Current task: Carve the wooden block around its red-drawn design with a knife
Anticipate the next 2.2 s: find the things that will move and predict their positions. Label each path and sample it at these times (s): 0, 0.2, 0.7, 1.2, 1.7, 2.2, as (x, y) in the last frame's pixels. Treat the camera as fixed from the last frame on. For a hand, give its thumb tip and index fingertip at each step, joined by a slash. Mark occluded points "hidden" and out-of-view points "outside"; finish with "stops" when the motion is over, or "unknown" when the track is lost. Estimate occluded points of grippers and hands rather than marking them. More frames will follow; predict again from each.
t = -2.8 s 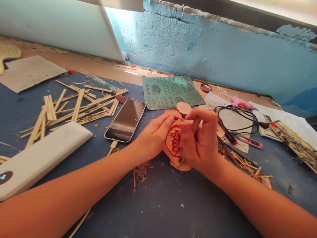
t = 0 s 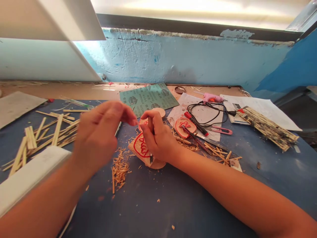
wooden block with red drawing: (142, 146) (142, 144) (144, 148) (148, 149) (151, 147) (145, 144)
wooden-handled carving knife: (151, 134) (151, 133) (152, 133) (153, 140) (169, 151) (156, 139)
left hand: (129, 111)/(136, 121) (136, 121)/(143, 121) (149, 169)/(156, 134) (154, 170)/(158, 141) (152, 170)/(157, 130) (152, 164)/(158, 130)
right hand: (142, 126)/(142, 121) (143, 126)/(142, 119) (144, 127)/(143, 119) (148, 142)/(150, 137) (158, 154)/(175, 155) (148, 149)/(142, 133)

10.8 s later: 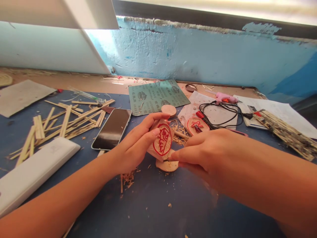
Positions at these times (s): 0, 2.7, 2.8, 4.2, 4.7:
wooden block with red drawing: (161, 141) (161, 148) stops
wooden-handled carving knife: (171, 158) (177, 134) (180, 131) (178, 134) (180, 127)
left hand: (163, 130)/(171, 118) (167, 171)/(173, 137) (168, 171)/(172, 137) (168, 168)/(173, 141) (168, 172)/(173, 142)
right hand: (194, 159)/(187, 171) (169, 140)/(169, 135) (171, 140)/(172, 135) (172, 144)/(168, 151) (181, 114)/(188, 151)

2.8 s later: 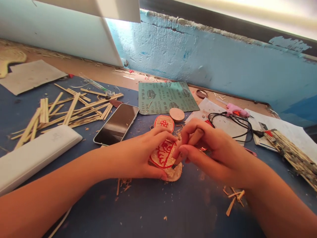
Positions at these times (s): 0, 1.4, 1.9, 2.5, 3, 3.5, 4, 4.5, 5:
wooden block with red drawing: (164, 154) (160, 155) (162, 156) (163, 154) (163, 154) (162, 155) (160, 156) (162, 147) (165, 149)
wooden-handled carving knife: (191, 143) (188, 147) (195, 141) (185, 134) (194, 137) (184, 133) (184, 133) (197, 152) (195, 171)
left hand: (168, 181)/(177, 144) (170, 177)/(178, 148) (168, 181)/(178, 149) (169, 182)/(175, 146) (168, 181)/(175, 143) (169, 180)/(174, 148) (168, 181)/(174, 148) (162, 169)/(178, 131) (166, 176)/(178, 122)
right hand: (180, 151)/(181, 146) (181, 156)/(177, 164) (201, 129)/(199, 169) (175, 117)/(182, 145) (187, 119)/(191, 152) (175, 122)/(181, 150) (176, 118)/(183, 148) (181, 157)/(187, 138) (210, 175)/(193, 172)

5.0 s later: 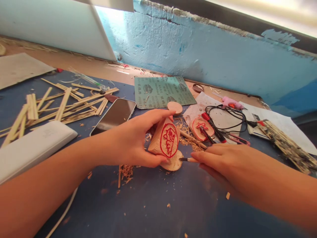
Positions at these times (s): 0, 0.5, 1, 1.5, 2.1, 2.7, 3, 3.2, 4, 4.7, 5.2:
wooden-handled carving knife: (195, 160) (189, 160) (189, 160) (186, 160) (183, 160) (178, 161) (182, 160) (185, 158) (191, 149) (204, 154) (192, 151)
left hand: (168, 165)/(177, 113) (170, 167)/(179, 114) (170, 169)/(179, 119) (172, 171)/(180, 127) (167, 173)/(180, 128) (174, 172)/(183, 127) (170, 169)/(180, 125) (157, 172)/(175, 122) (156, 167)/(174, 123) (155, 166)/(173, 124) (152, 167)/(174, 124)
right hand: (209, 162)/(193, 161) (200, 167)/(187, 166) (201, 167)/(188, 166) unknown

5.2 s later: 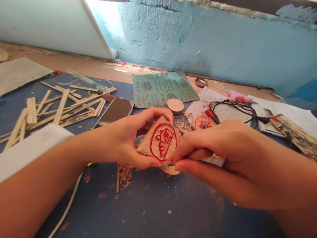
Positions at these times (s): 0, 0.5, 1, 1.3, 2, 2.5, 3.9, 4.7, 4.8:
wooden block with red drawing: (160, 141) (162, 141) (164, 143) (164, 144) (165, 149) (168, 150) (167, 150) (169, 141) (169, 140)
wooden-handled carving knife: (194, 155) (190, 156) (195, 161) (193, 160) (196, 165) (197, 165) (200, 164) (210, 144) (209, 144)
left hand: (151, 172)/(173, 123) (159, 165)/(170, 121) (167, 166)/(174, 124) (165, 166)/(168, 123) (162, 175)/(167, 125) (162, 179)/(168, 127) (171, 179)/(170, 130) (169, 166)/(175, 114) (169, 164)/(175, 113)
right hand: (181, 165)/(180, 171) (193, 160)/(191, 161) (193, 167)/(190, 165) (194, 164)/(190, 165) (198, 168)/(187, 165) (202, 167)/(188, 166) (202, 168)/(192, 159) (199, 146)/(207, 120) (197, 149)/(208, 124)

